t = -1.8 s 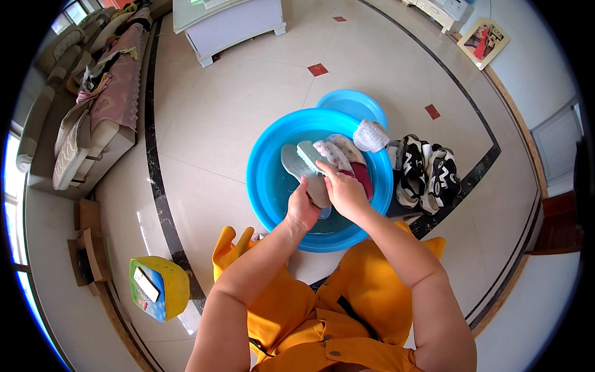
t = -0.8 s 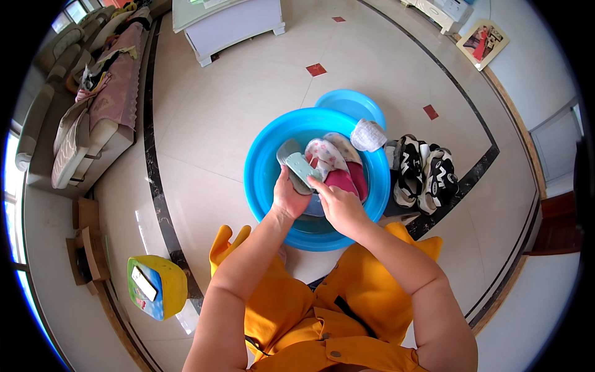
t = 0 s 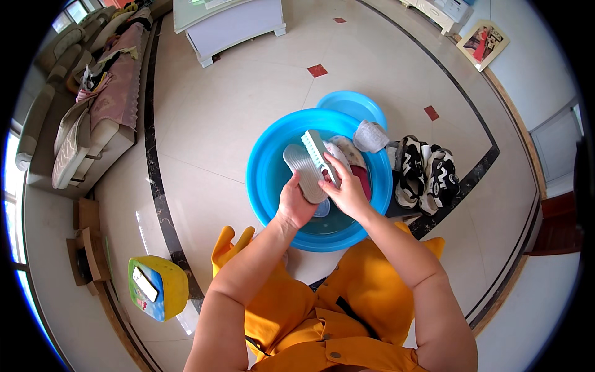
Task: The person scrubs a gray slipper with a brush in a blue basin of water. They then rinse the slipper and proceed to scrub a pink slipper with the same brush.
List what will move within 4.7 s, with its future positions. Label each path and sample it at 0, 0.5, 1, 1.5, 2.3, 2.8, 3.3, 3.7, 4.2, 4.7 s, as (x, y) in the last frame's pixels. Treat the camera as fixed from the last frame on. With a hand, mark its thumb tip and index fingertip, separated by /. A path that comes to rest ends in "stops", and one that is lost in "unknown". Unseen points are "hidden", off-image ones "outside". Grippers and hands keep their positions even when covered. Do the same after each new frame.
gray and blue slipper insole: (304, 173) (300, 179) (293, 184) (294, 178) (304, 181) (305, 179) (297, 175) (298, 175) (307, 186) (297, 182)
pale green scrub brush: (317, 153) (312, 162) (313, 174) (299, 187) (302, 174) (305, 158) (302, 176) (303, 174) (306, 163) (310, 164)
left hand: (297, 169)/(317, 163) (276, 161)/(300, 154) (273, 170)/(290, 166) (272, 172)/(295, 163) (288, 170)/(308, 158) (282, 167)/(305, 156) (272, 164)/(300, 151) (277, 165)/(302, 153) (287, 169)/(315, 163) (293, 175)/(299, 172)
right hand: (323, 179)/(327, 153) (324, 186)/(323, 159) (329, 192)/(317, 178) (319, 199)/(311, 184) (319, 193)/(312, 175) (321, 180)/(316, 161) (319, 201)/(312, 181) (317, 199)/(311, 177) (318, 189)/(312, 168) (322, 184)/(317, 166)

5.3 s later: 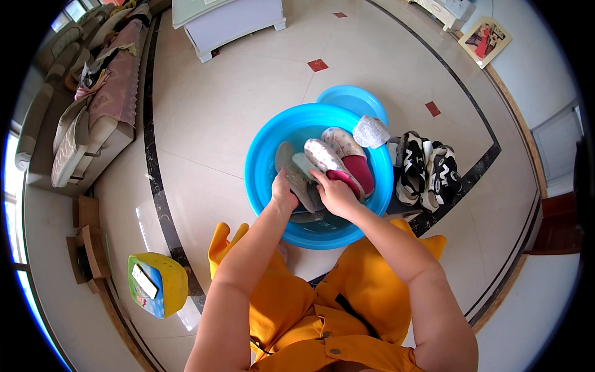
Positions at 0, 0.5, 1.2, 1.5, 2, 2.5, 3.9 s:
gray and blue slipper insole: (295, 176) (300, 176) (299, 173) (303, 178) (308, 178) (298, 174) (299, 180)
pale green scrub brush: (307, 167) (309, 164) (308, 171) (308, 164) (316, 152) (310, 165) (313, 158)
left hand: (285, 168)/(298, 164) (285, 158)/(303, 151) (284, 158)/(308, 150) (289, 161)/(312, 155) (299, 163)/(316, 160) (287, 159)/(307, 153) (275, 158)/(296, 152)
right hand: (319, 188)/(312, 169) (325, 188)/(319, 165) (324, 197)/(316, 174) (323, 191)/(315, 168) (330, 176)/(324, 154) (325, 194)/(317, 170) (318, 183)/(320, 161)

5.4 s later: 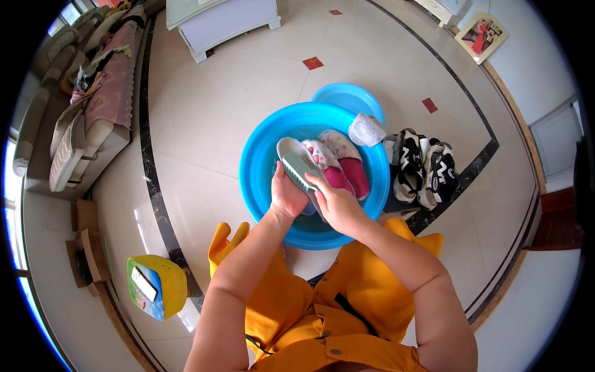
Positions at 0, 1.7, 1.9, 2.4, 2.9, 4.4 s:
gray and blue slipper insole: (301, 176) (305, 185) (309, 188) (291, 174) (296, 178) (303, 194)
pale green scrub brush: (300, 173) (301, 166) (304, 161) (302, 170) (301, 164) (303, 172)
left hand: (282, 160)/(307, 148) (285, 165)/(311, 157) (292, 166)/(314, 160) (272, 157)/(295, 150) (277, 161)/(300, 154) (291, 177)/(289, 169)
right hand: (318, 194)/(310, 173) (317, 188)/(310, 166) (318, 179)/(313, 161) (321, 194)/(313, 174) (318, 188)/(310, 165) (319, 191)/(312, 174)

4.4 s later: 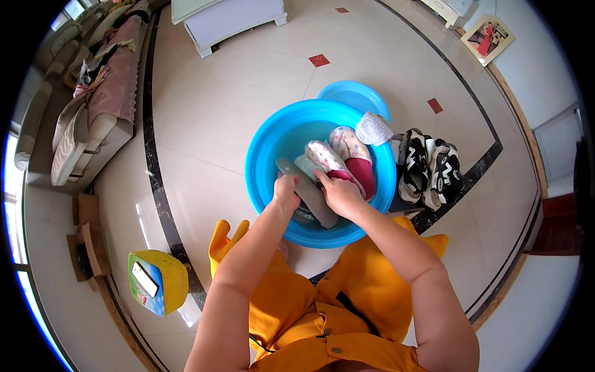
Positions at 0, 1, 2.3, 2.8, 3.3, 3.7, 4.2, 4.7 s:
gray and blue slipper insole: (308, 192) (304, 180) (303, 179) (305, 180) (313, 184) (301, 173) (306, 177) (312, 174)
pale green scrub brush: (309, 169) (301, 168) (307, 164) (306, 163) (310, 151) (311, 161) (310, 154) (324, 138)
left hand: (297, 174)/(294, 166) (279, 157)/(294, 142) (282, 155)/(304, 146) (285, 157)/(305, 149) (295, 161)/(314, 156) (274, 151)/(297, 145) (284, 155)/(305, 149) (288, 151)/(310, 144)
right hand: (325, 188)/(317, 172) (319, 192)/(312, 169) (325, 191)/(316, 169) (323, 187)/(314, 164) (325, 173)/(320, 151) (329, 184)/(322, 161) (327, 179)/(318, 156) (327, 172)/(334, 141)

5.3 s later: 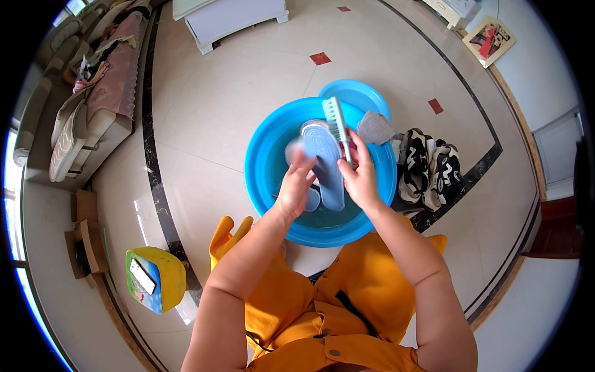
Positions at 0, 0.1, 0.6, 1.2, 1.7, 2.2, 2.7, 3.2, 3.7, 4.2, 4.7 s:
gray and blue slipper insole: (324, 165) (330, 153) (324, 156) (297, 177) (302, 175) (294, 164) (297, 167) (296, 171) (285, 168) (290, 163) (294, 158)
pale green scrub brush: (337, 123) (344, 117) (340, 118) (307, 156) (312, 158) (302, 163) (298, 162) (304, 148) (307, 160) (308, 160) (301, 165)
left hand: (311, 157)/(308, 147) (322, 163)/(321, 154) (328, 176)/(332, 171) (300, 182)/(312, 180) (302, 179)/(318, 177) (277, 153)/(300, 144) (278, 162)/(304, 149) (287, 162)/(304, 157) (290, 168)/(286, 157) (275, 157)/(289, 150) (274, 152)/(301, 136)
right hand: (339, 160)/(348, 130) (345, 156)/(353, 128) (343, 152)/(348, 127) (324, 169)/(318, 158) (328, 176)/(317, 159) (325, 182)/(315, 162) (317, 183)/(306, 165) (320, 166)/(315, 148) (327, 182)/(312, 163) (322, 177)/(314, 160) (320, 188)/(309, 167)

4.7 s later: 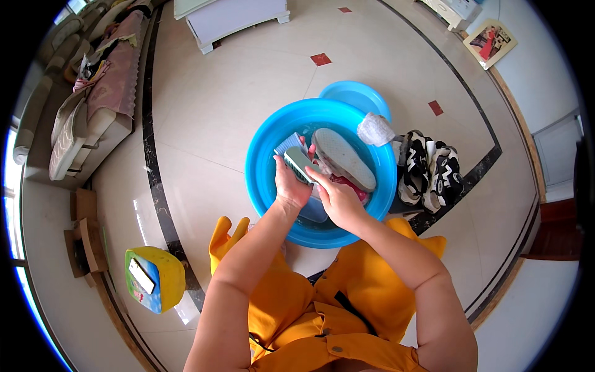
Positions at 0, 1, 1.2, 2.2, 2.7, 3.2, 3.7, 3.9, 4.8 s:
gray and blue slipper insole: (294, 159) (291, 151) (295, 156) (291, 166) (294, 162) (299, 157) (311, 173) (303, 164) (313, 170)
pale green scrub brush: (301, 166) (307, 160) (307, 159) (312, 160) (310, 155) (303, 168) (308, 152) (314, 149) (318, 141)
left hand: (274, 153)/(301, 137) (283, 147)/(302, 134) (286, 151)/(308, 140) (296, 170)/(292, 161) (279, 159)/(299, 149) (276, 154)/(305, 138) (297, 164)/(322, 154) (286, 155)/(310, 144) (302, 162)/(321, 155)
right hand: (320, 189)/(310, 168) (325, 190)/(315, 166) (325, 188)/(314, 163) (329, 181)/(317, 160) (324, 176)/(317, 156) (324, 191)/(312, 169) (325, 174)/(317, 153) (328, 175)/(321, 151) (333, 165)/(328, 142)

